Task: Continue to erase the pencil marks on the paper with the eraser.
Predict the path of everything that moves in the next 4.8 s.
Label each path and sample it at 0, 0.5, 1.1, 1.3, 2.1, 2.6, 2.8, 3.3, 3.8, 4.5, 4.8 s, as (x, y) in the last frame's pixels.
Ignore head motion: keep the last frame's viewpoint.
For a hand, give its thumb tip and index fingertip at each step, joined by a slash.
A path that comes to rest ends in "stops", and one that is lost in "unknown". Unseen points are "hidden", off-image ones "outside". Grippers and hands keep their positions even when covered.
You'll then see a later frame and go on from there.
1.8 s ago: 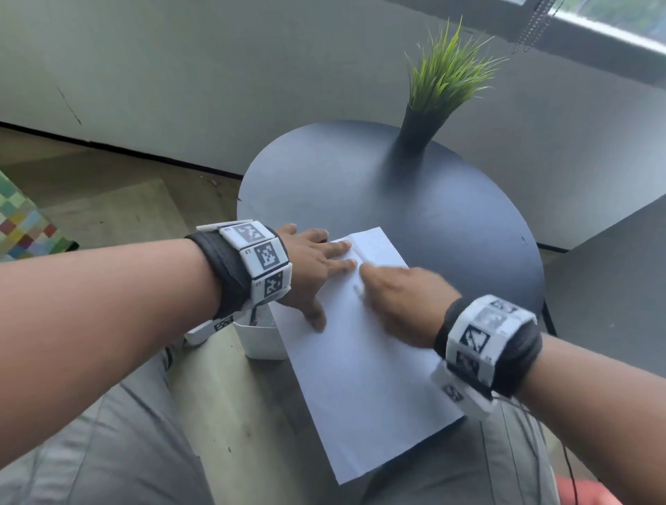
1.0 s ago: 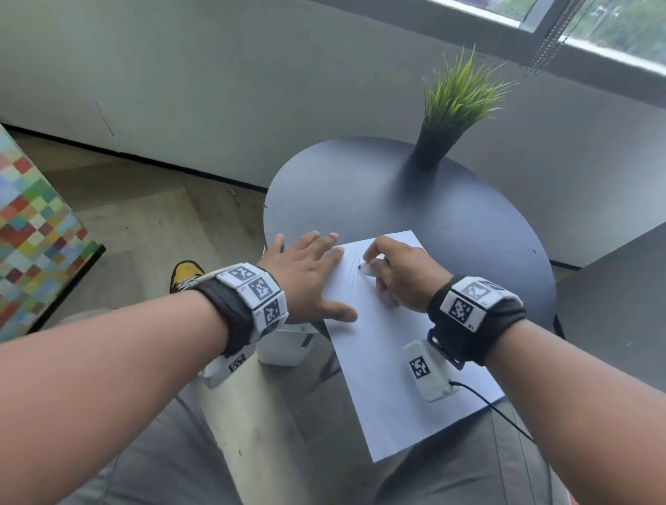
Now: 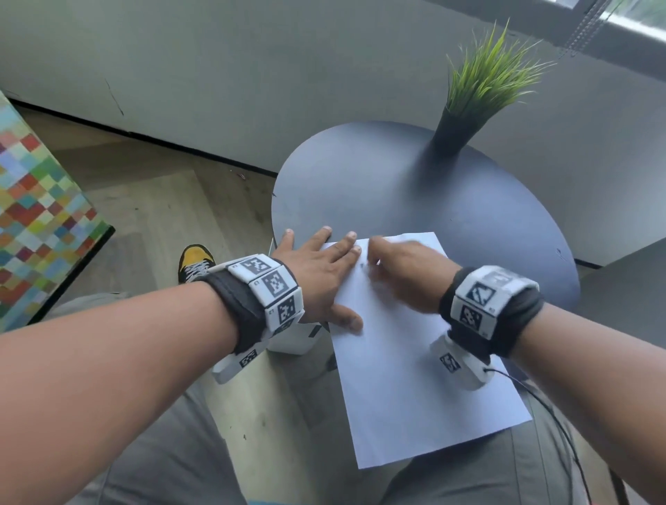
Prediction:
white sheet of paper: (414, 347) (415, 345) (414, 347) (414, 338) (431, 316) (432, 292) (431, 292) (432, 290) (429, 291) (433, 281) (433, 281)
small white eraser: (365, 275) (372, 259) (384, 240) (388, 245) (405, 264) (407, 250) (381, 256) (371, 248) (367, 268) (362, 297) (366, 294)
left hand: (367, 324)/(357, 245) (367, 322)/(356, 244) (367, 323)/(356, 245) (367, 322)/(355, 243) (374, 303)/(345, 282) (366, 317)/(364, 242) (362, 316)/(366, 235) (362, 320)/(366, 235) (361, 321)/(368, 236) stops
right hand: (374, 270)/(376, 261) (376, 260)/(387, 258) (387, 238)/(400, 241) (381, 254)/(391, 252) (401, 258)/(413, 258) (405, 243)/(421, 244) (376, 253)/(388, 250) (372, 249)/(382, 248) (367, 256)/(372, 251) (365, 295)/(375, 291) (362, 297)/(368, 290)

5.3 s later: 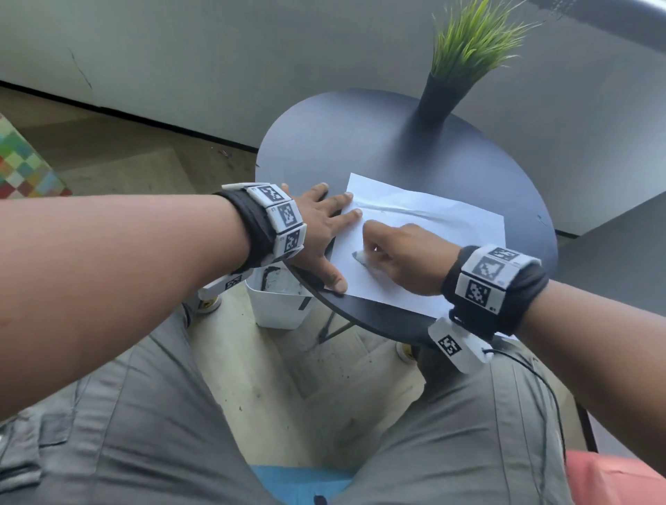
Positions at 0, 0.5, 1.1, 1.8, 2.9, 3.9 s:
white sheet of paper: (418, 250) (419, 252) (418, 251) (406, 229) (397, 221) (397, 223)
small white eraser: (361, 256) (382, 247) (352, 260) (399, 243) (404, 253) hidden
left hand: (349, 290)/(357, 208) (349, 288)/(371, 219) (346, 292)/(368, 223) (360, 287)/(376, 228) (367, 291)/(391, 228) (366, 293)/(393, 234)
right hand: (360, 257)/(375, 255) (377, 244)/(393, 245) (351, 255)/(352, 250) (396, 236)/(405, 239) (403, 247)/(414, 253) (368, 272)/(374, 267)

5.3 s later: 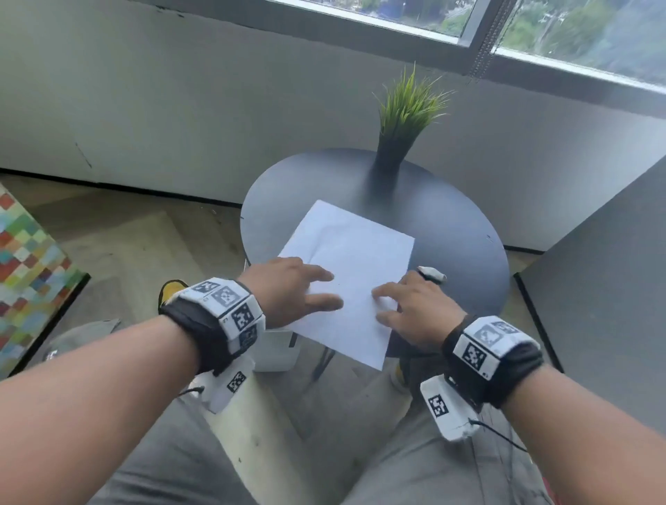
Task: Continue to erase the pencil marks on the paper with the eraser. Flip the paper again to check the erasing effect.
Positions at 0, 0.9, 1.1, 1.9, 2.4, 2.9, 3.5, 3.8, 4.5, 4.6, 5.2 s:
white sheet of paper: (346, 279) (375, 170) (376, 151) (349, 249) (336, 242) (338, 253) (337, 254) (336, 256) (318, 277) stops
small white eraser: (431, 274) (431, 274) (431, 274) (431, 274) (412, 243) (349, 289) (360, 272) (365, 274) (355, 279) (347, 290) (345, 278)
left hand: (342, 299)/(330, 280) (298, 142)/(301, 140) (297, 134)/(305, 132) (294, 235)/(293, 199) (348, 298)/(348, 243) (337, 324)/(346, 253) (338, 324)/(347, 252) (336, 327)/(346, 255) (341, 313)/(342, 249) (340, 313)/(342, 249) (339, 314)/(345, 242)
right hand: (379, 308)/(372, 288) (446, 172)/(445, 183) (450, 170)/(439, 176) (424, 274)/(421, 260) (409, 242)/(407, 243) (344, 287)/(356, 286) (357, 269)/(369, 271) (357, 270)/(372, 271) (351, 277)/(358, 278) (346, 285)/(351, 284) (343, 275)/(349, 275)

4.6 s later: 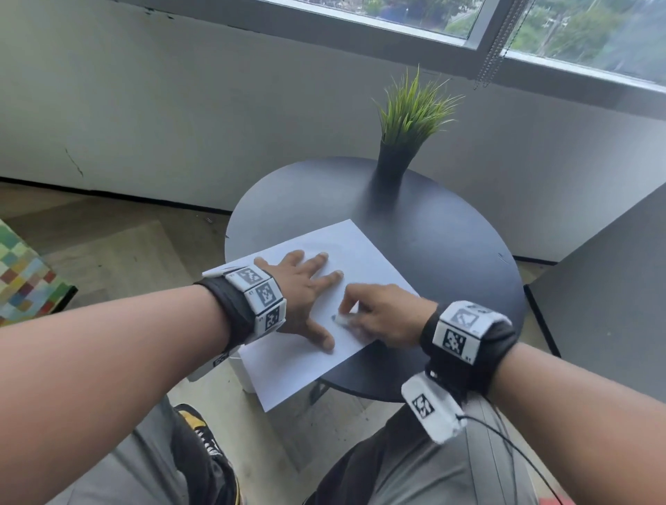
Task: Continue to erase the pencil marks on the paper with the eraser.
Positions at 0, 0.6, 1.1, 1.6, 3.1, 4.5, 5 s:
white sheet of paper: (311, 304) (311, 304) (312, 304) (317, 304) (343, 298) (336, 287) (337, 289)
small white eraser: (342, 320) (340, 305) (373, 303) (366, 316) (386, 285) (347, 343) hidden
left hand: (335, 347)/(338, 271) (333, 348)/(341, 263) (336, 350)/(347, 265) (342, 348)/(349, 266) (328, 332)/(338, 282) (338, 357)/(360, 277) (338, 359)/(361, 276)
right hand: (341, 314)/(348, 311) (338, 302)/(346, 300) (370, 300)/(376, 302) (359, 312)/(366, 311) (377, 283)/(391, 284) (354, 337)/(348, 332) (353, 342)/(348, 337)

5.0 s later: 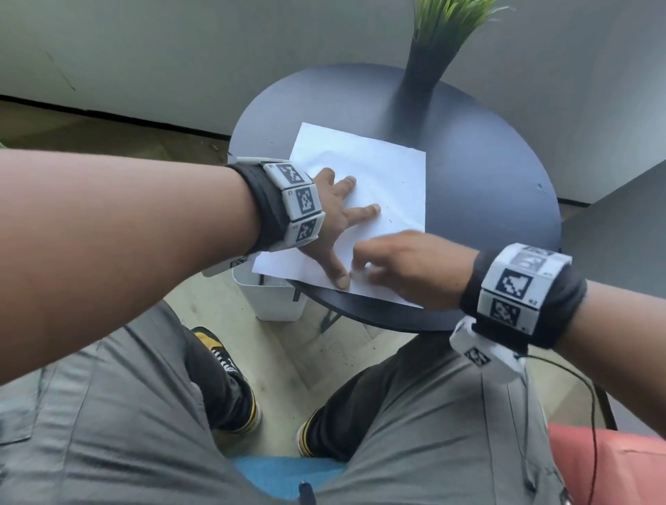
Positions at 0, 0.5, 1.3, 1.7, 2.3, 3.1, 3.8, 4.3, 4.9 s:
white sheet of paper: (352, 213) (352, 211) (356, 217) (355, 218) (354, 219) (361, 245) (362, 252) stops
small white eraser: hidden hidden (387, 265) (391, 264) (398, 240) (406, 212) (363, 222) (363, 197) (362, 234)
left hand: (351, 287)/(379, 201) (357, 288)/(394, 213) (358, 304)/(378, 219) (359, 302)/(388, 214) (357, 300)/(376, 204) (358, 261)/(366, 219) (347, 268)/(344, 192) (347, 267)/(335, 183) (346, 270)/(340, 182)
right hand: (367, 270)/(362, 265) (398, 255)/(392, 250) (384, 260)/(386, 258) (388, 261)/(393, 257) (380, 249)/(383, 242) (398, 209)/(416, 211) (364, 219)/(369, 217) (359, 195)/(369, 194) (365, 230)/(372, 229)

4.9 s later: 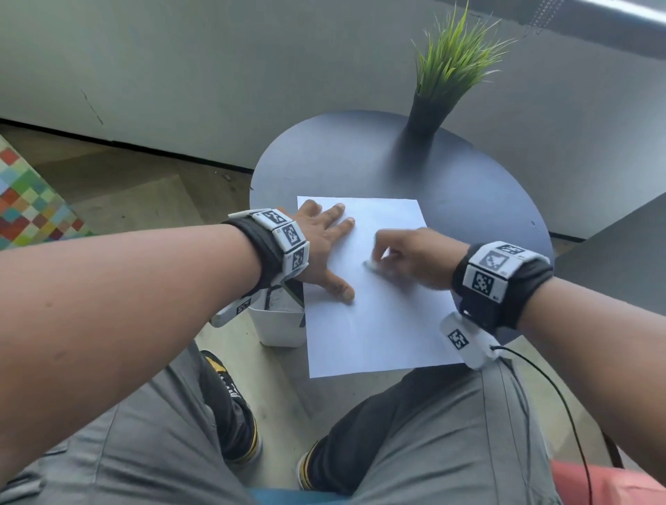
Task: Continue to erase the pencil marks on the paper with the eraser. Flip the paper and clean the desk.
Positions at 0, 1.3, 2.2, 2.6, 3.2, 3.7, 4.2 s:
white sheet of paper: (371, 281) (376, 279) (378, 216) (445, 61) (480, 121) (441, 187) (441, 176)
small white eraser: (371, 266) (471, 261) (470, 262) (470, 262) (470, 262) (470, 262) (484, 204)
left hand: (356, 298)/(351, 217) (330, 255)/(315, 224) (310, 187)/(302, 183) (327, 67)/(333, 62) (406, 134)/(409, 64) (371, 198)/(377, 210) (397, 197)/(390, 187)
right hand: (374, 262)/(381, 261) (478, 271)/(478, 266) (445, 221)/(457, 200) (556, 81)/(548, 113) (482, 190)/(486, 196) (458, 239)/(461, 236) (485, 211)/(492, 206)

